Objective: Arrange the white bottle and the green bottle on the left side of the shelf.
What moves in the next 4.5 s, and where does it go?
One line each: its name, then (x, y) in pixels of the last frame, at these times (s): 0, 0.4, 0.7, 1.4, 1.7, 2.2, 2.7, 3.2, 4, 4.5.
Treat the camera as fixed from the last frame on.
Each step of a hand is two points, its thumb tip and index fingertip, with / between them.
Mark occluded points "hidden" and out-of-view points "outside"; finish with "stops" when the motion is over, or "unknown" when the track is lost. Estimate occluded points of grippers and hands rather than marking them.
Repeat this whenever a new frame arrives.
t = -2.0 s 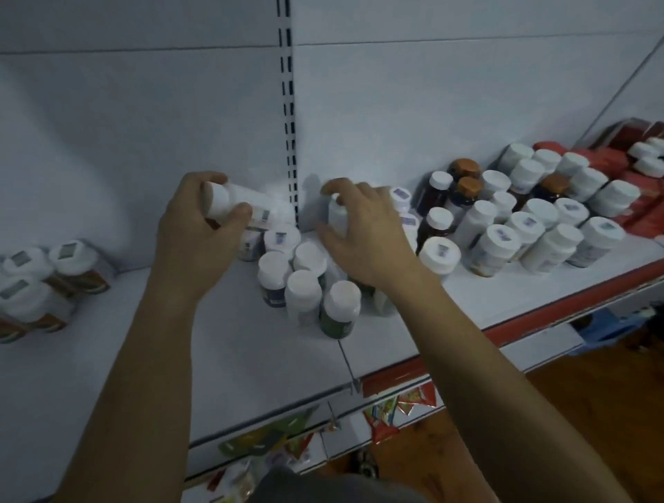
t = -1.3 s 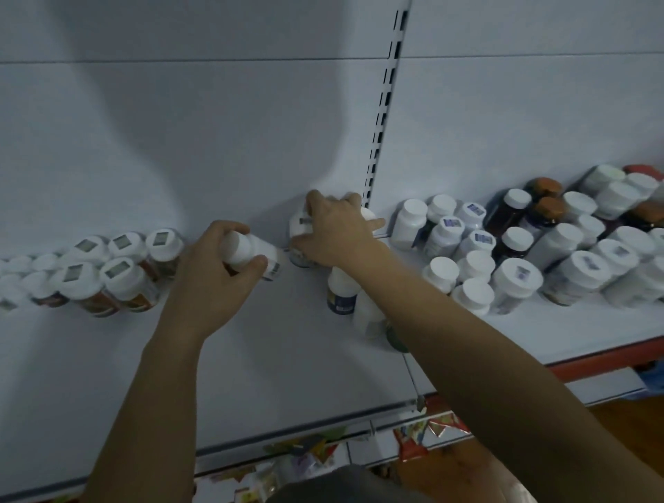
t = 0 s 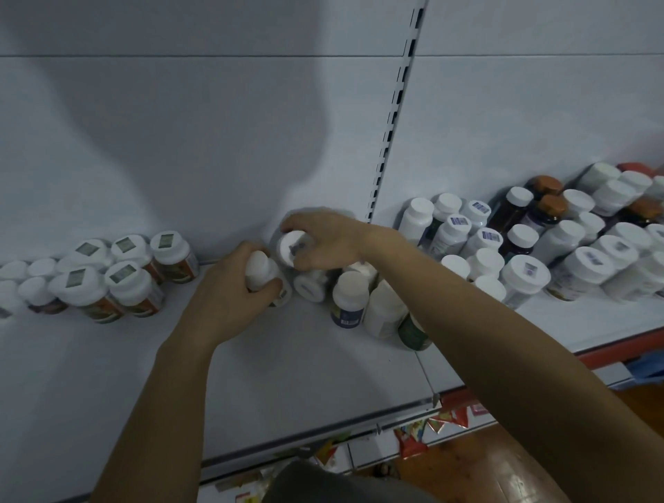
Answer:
white bottle with purple label: (268, 278) (253, 283) (239, 288) (340, 202) (504, 220) (538, 216) (535, 225) (477, 228) (401, 212) (301, 241)
green-label bottle with white cap: (398, 269) (398, 269) (398, 269) (398, 269) (398, 269) (398, 269) (398, 269) (398, 269) (398, 269) (404, 239)
white jar with printed label and barcode: (294, 249) (275, 261) (262, 264) (416, 143) (588, 207) (550, 262) (553, 252) stops
white jar with gray printed label: (311, 284) (306, 287) (300, 291) (458, 206) (617, 272) (601, 276) (589, 280) (580, 282) stops
wide white jar with barcode on lid: (522, 280) (522, 280) (522, 280) (522, 280) (522, 280) (522, 280) (522, 280) (522, 278) (544, 254) (544, 254)
left hand: (280, 283)/(269, 262) (262, 287)/(254, 263) (250, 292)/(242, 267) (355, 204)/(334, 173) (518, 229)/(512, 199) (553, 222)/(544, 194) (550, 233)/(538, 204) (486, 221)/(471, 207) (400, 193)/(388, 190) (293, 210)/(288, 218)
right hand: (292, 261)/(283, 233) (301, 302)/(270, 237) (260, 288)/(241, 238) (424, 167)/(434, 124) (592, 229)/(613, 191) (558, 275)/(594, 246) (565, 273)/(574, 241) (518, 293)/(506, 252) (471, 250)/(459, 236) (397, 215)/(388, 207)

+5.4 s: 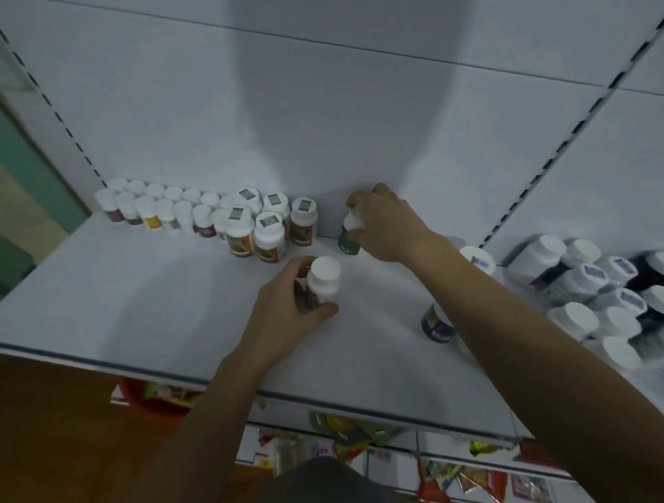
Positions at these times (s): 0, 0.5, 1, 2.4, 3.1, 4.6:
white bottle with purple label: (322, 282) (315, 277) (346, 280) (429, 286) stops
green-label bottle with white cap: (352, 232) (329, 229) (332, 219) stops
green-label bottle with white cap: (525, 357) (525, 357) (525, 357) (604, 321) outside (373, 227)
green-label bottle with white cap: (572, 320) (572, 320) (572, 320) (572, 320) hidden (293, 262)
wide white jar with barcode on lid: (476, 261) (476, 261) (476, 261) (491, 265) outside hidden
left hand: (337, 308)/(322, 262) (329, 303)/(310, 263) (359, 305)/(346, 273) (497, 273)/(503, 247) outside (297, 247)/(298, 225)
right hand: (351, 230)/(351, 207) (341, 229)/(335, 214) (408, 206)/(404, 197) (652, 295)/(662, 276) outside (378, 212)/(379, 204)

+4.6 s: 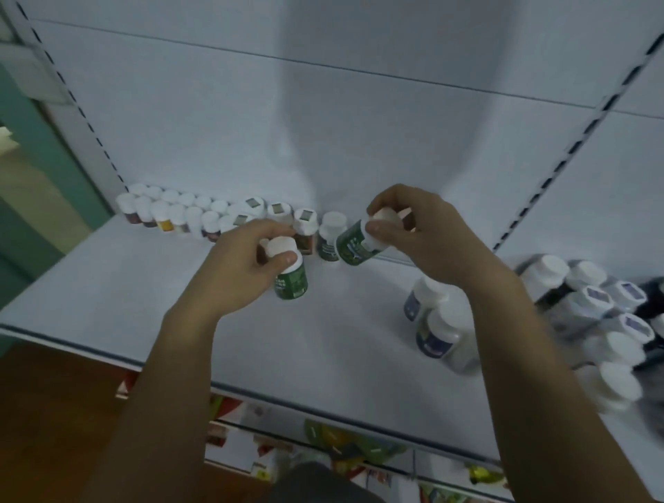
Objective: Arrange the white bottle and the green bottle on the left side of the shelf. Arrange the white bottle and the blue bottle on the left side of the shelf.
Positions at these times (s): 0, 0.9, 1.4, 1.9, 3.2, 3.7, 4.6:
green-label bottle with white cap: (365, 238) (322, 253) (363, 244) (368, 237) stops
green-label bottle with white cap: (287, 268) (290, 270) (321, 253) (329, 257) stops
left hand: (292, 254)/(295, 232) (303, 294)/(290, 238) (321, 263)/(318, 249) (339, 280)/(311, 244) (424, 293)/(427, 288) (549, 330)/(546, 312) (649, 361)/(621, 343)
right hand: (369, 223)/(371, 215) (332, 232)/(342, 225) (375, 228)/(374, 211) (373, 234)/(363, 211) (503, 284)/(493, 269) (633, 307)/(604, 301) outside

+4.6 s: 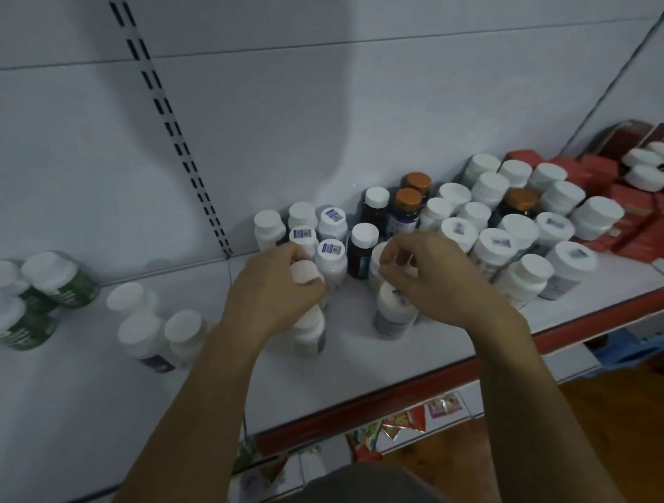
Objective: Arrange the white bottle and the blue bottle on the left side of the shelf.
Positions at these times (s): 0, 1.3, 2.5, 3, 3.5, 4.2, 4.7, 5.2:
green-label bottle with white cap: (21, 323) (21, 323) (21, 323) (21, 323) (8, 323) (0, 321) (5, 319) (8, 319)
green-label bottle with white cap: (302, 216) (302, 216) (256, 195) outside outside outside outside outside
white bottle with purple label: (306, 278) (247, 276) stops
small white bottle with barcode on cap: (302, 241) (284, 274) (284, 266) stops
left hand: (324, 282)/(312, 273) (262, 266)/(288, 254) (242, 194)/(240, 152) outside outside outside outside outside
right hand: (380, 268)/(382, 264) (336, 230)/(325, 210) (313, 180)/(291, 174) (1, 287)/outside outside outside outside/(19, 312) (8, 349)/(34, 323)

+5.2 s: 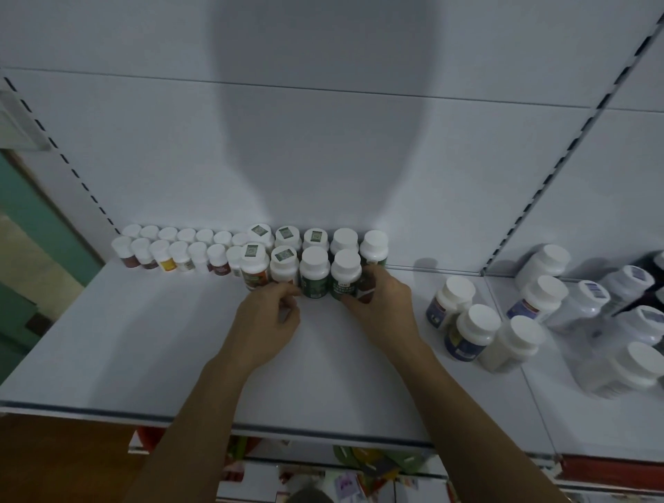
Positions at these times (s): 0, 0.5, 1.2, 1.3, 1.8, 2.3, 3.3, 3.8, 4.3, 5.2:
white bottle with purple label: (450, 301) (450, 301) (450, 295) (438, 297) (376, 270) (376, 278) (379, 271) (379, 271) (378, 278) (379, 279)
dark blue-label bottle with white cap: (471, 332) (471, 332) (471, 332) (471, 332) (471, 332) (471, 332) (383, 320) (357, 319) (338, 319) (342, 315)
white bottle with purple label: (537, 299) (537, 299) (518, 272) (484, 254) (402, 258) (405, 246) stops
white bottle with dark blue label: (543, 264) (543, 264) (543, 264) (543, 264) (543, 264) (543, 264) (437, 270) (415, 276) (396, 281) (396, 281)
left hand: (296, 309)/(303, 294) (391, 329)/(385, 316) (467, 288)/(480, 282) (449, 294)/(464, 280) (386, 268)/(389, 241) (387, 272)/(393, 246) (405, 327)/(410, 304) (375, 326)/(380, 293) (353, 325)/(358, 292) (358, 322)/(353, 305)
right hand: (340, 297)/(357, 282) (427, 267)/(436, 244) (524, 272)/(513, 247) (494, 255)/(487, 226) (414, 251)/(408, 233) (482, 249)/(472, 244) (439, 275)/(429, 251) (400, 269)/(419, 254) (366, 268)/(389, 253) (385, 286)/(380, 254)

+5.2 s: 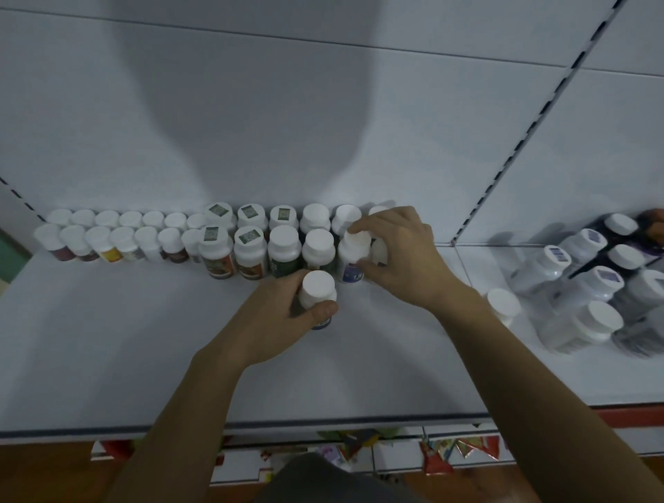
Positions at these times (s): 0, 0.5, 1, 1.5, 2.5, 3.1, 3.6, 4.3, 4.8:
dark blue-label bottle with white cap: (317, 298) (318, 297) (318, 296) (396, 275) (408, 229) stops
white bottle with blue and red label: (501, 307) (501, 307) (501, 307) (501, 307) (501, 307) (497, 314) (492, 307) (402, 293) (409, 295)
white bottle with purple and red label: (581, 327) (581, 327) (581, 327) (581, 327) (581, 327) (581, 327) (581, 327) (436, 272) (411, 253)
left hand: (337, 305)/(329, 286) (342, 307)/(331, 291) (343, 326)/(328, 288) (398, 316)/(392, 271) (388, 301)/(388, 289) (518, 334)/(500, 294) (495, 318)/(486, 279) (399, 308)/(405, 271) (416, 312)/(406, 274)
right hand: (360, 263)/(354, 230) (390, 261)/(389, 224) (385, 262)/(390, 234) (402, 260)/(390, 235) (453, 242)/(439, 209) (574, 313)/(559, 292) (579, 343)/(563, 304) (430, 290)/(434, 250) (409, 276)/(424, 239)

